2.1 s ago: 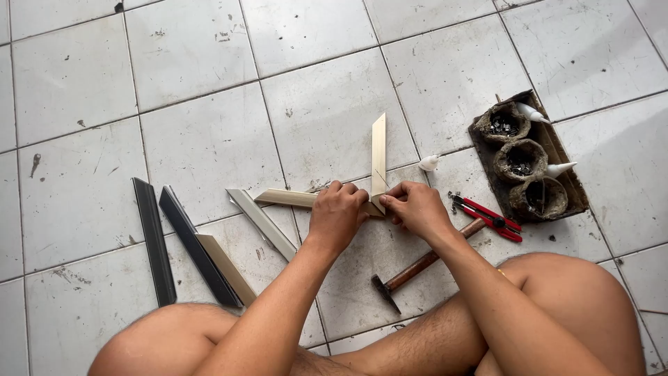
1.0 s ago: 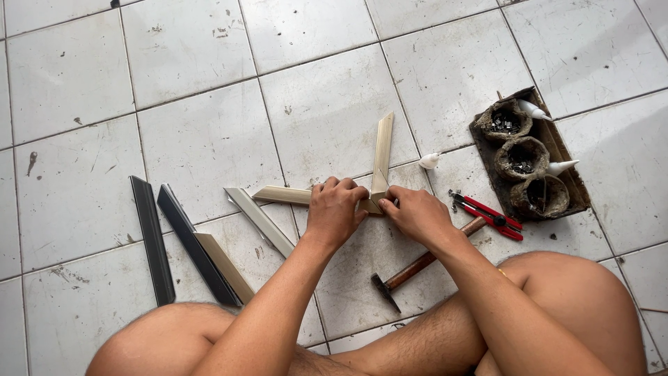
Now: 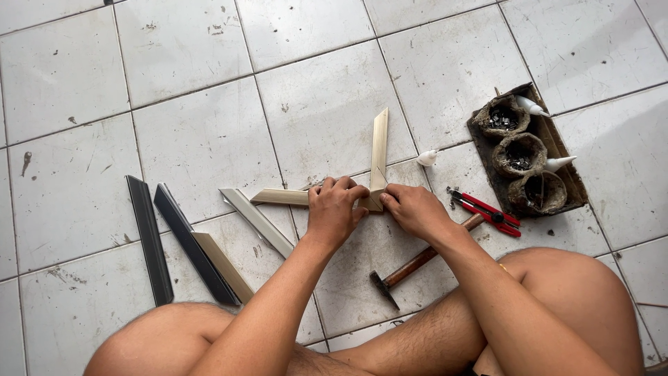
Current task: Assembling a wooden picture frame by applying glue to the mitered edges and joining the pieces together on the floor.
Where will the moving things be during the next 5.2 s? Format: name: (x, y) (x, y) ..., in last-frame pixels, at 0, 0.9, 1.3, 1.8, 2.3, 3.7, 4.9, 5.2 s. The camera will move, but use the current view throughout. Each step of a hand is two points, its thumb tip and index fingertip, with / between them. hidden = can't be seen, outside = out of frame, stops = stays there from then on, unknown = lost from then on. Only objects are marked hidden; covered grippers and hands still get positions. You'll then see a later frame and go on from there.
left hand: (361, 211)/(365, 197) (362, 210)/(363, 197) (363, 210)/(367, 193) (363, 209)/(361, 199) (363, 211)/(365, 196) (368, 212)/(376, 186) (368, 210)/(377, 201) (368, 210)/(378, 203)
right hand: (385, 197)/(390, 210) (384, 198)/(389, 210) (383, 198)/(388, 210) (382, 196)/(390, 212) (381, 197)/(387, 211) (378, 198)/(386, 209) (402, 220)/(381, 214) (404, 223)/(384, 214)

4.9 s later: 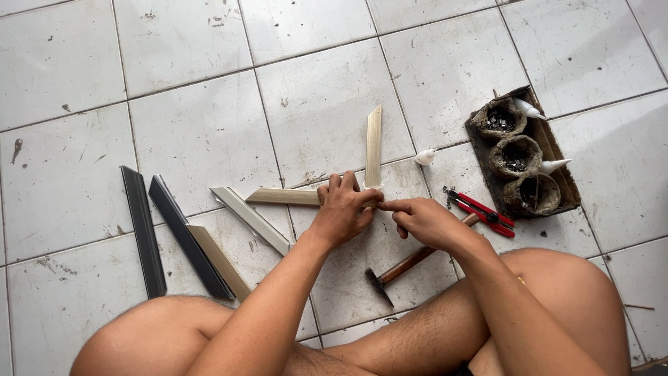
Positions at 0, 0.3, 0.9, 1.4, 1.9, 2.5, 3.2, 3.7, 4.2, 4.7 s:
small white glue bottle: (424, 158) (424, 158) (424, 158) (424, 158) (424, 158) (424, 158) (402, 202) (397, 214) stops
right hand: (403, 220)/(382, 213) (405, 223)/(384, 213) (405, 225)/(398, 231) (417, 235)/(412, 238) (396, 223)/(383, 220) (420, 181)/(447, 145) (405, 216)/(405, 204) (399, 225)/(404, 215) stops

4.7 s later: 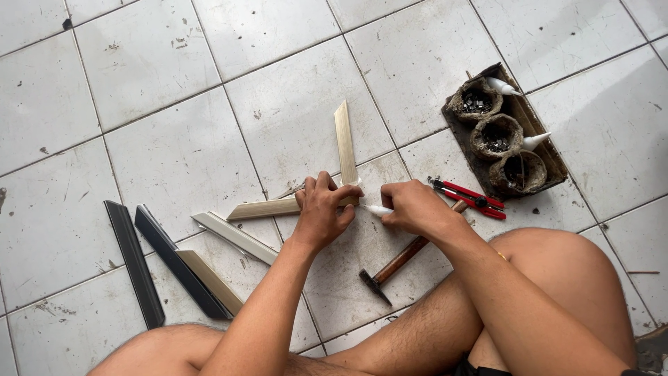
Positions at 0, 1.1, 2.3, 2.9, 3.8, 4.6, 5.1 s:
beige mitered frame strip: (290, 206) (290, 207) (290, 206) (291, 204) (290, 203) (289, 199) (281, 191)
small white glue bottle: (380, 211) (380, 212) (406, 158) (400, 160) stops
right hand: (381, 222)/(391, 213) (379, 221)/(393, 216) (403, 169)/(408, 153) (375, 209)/(373, 194) (372, 212)/(376, 190) (384, 173)/(383, 190) (383, 173)/(384, 194)

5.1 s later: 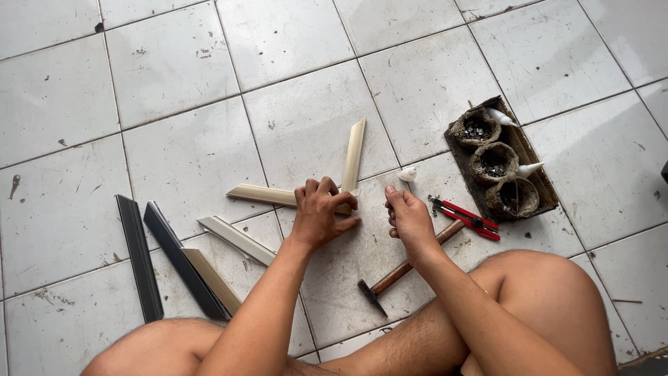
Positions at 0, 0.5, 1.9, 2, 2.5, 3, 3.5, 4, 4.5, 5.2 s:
beige mitered frame strip: (288, 197) (289, 198) (296, 232) (300, 232) (278, 157) (291, 143) (291, 136) (291, 133) (279, 131) (288, 135)
beige mitered frame strip: (352, 163) (353, 165) (367, 189) (366, 192) (397, 163) (412, 186) (409, 218) (408, 223) (403, 221) (399, 231)
left hand: (355, 216)/(352, 207) (357, 219)/(353, 208) (364, 243)/(348, 232) (346, 233)/(345, 260) (312, 180)/(314, 169) (321, 178)/(306, 160) (332, 214)/(291, 156) (340, 207)/(346, 164) (330, 188)/(336, 163) (344, 217)/(338, 167)
right hand: (389, 187)/(389, 207) (387, 187)/(388, 207) (354, 200)/(361, 203) (353, 198)/(361, 208) (368, 183)/(367, 185) (361, 209)/(373, 206) (353, 210)/(366, 206) (353, 209)/(355, 189) (348, 213)/(344, 194) (345, 215)/(342, 194)

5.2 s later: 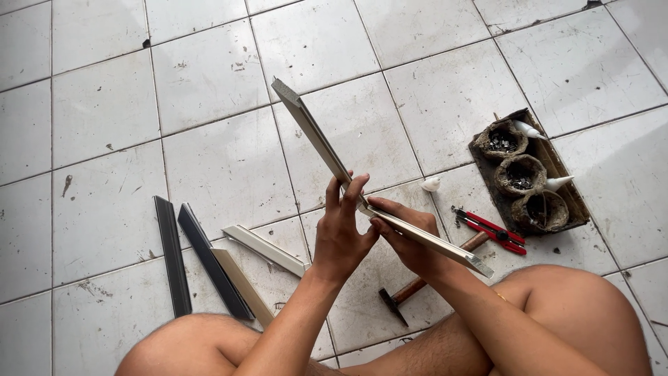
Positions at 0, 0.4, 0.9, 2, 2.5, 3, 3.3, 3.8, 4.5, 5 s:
beige mitered frame strip: (318, 140) (322, 137) (344, 134) (360, 148) (363, 146) stops
beige mitered frame strip: (426, 238) (412, 246) (406, 265) (402, 276) stops
small white glue bottle: (430, 185) (430, 185) (430, 178) (402, 223) stops
left hand: (370, 222)/(366, 172) (368, 220)/(361, 192) (368, 227)/(372, 199) (360, 231)/(374, 203) stops
right hand: (371, 219)/(369, 199) (411, 222)/(391, 188) (425, 182)/(424, 172) (397, 237)/(397, 233) stops

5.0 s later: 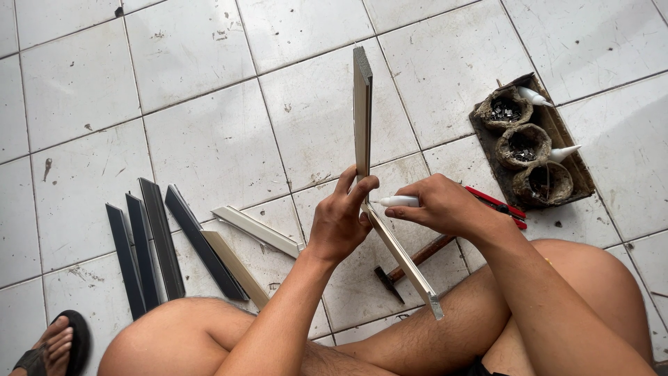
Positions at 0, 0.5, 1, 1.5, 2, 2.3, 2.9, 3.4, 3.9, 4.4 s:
beige mitered frame strip: (362, 122) (363, 122) (351, 115) (307, 128) (319, 145) (318, 146) (319, 145) (317, 142) (319, 148) (328, 142)
beige mitered frame strip: (402, 258) (406, 258) (407, 249) (421, 193) (437, 152) (434, 156) stops
small white glue bottle: (400, 201) (426, 156) (424, 162) (424, 162) hidden hidden hidden hidden hidden hidden
left hand: (359, 213)/(375, 185) (360, 214)/(376, 184) (360, 209)/(371, 178) (364, 202)/(348, 157) (353, 167)/(353, 171) (352, 167)/(351, 170) (354, 170)/(351, 172) (353, 169)/(350, 171) (352, 167)/(351, 172) (338, 160)/(312, 157)
right hand: (393, 215)/(395, 213) (417, 166)/(419, 151) (437, 171)/(442, 132) (371, 193)/(356, 186) (410, 162)/(410, 170) (408, 162)/(408, 175) (406, 166)/(408, 175) (405, 165)/(409, 176) (404, 164)/(409, 176) (388, 170)/(387, 176)

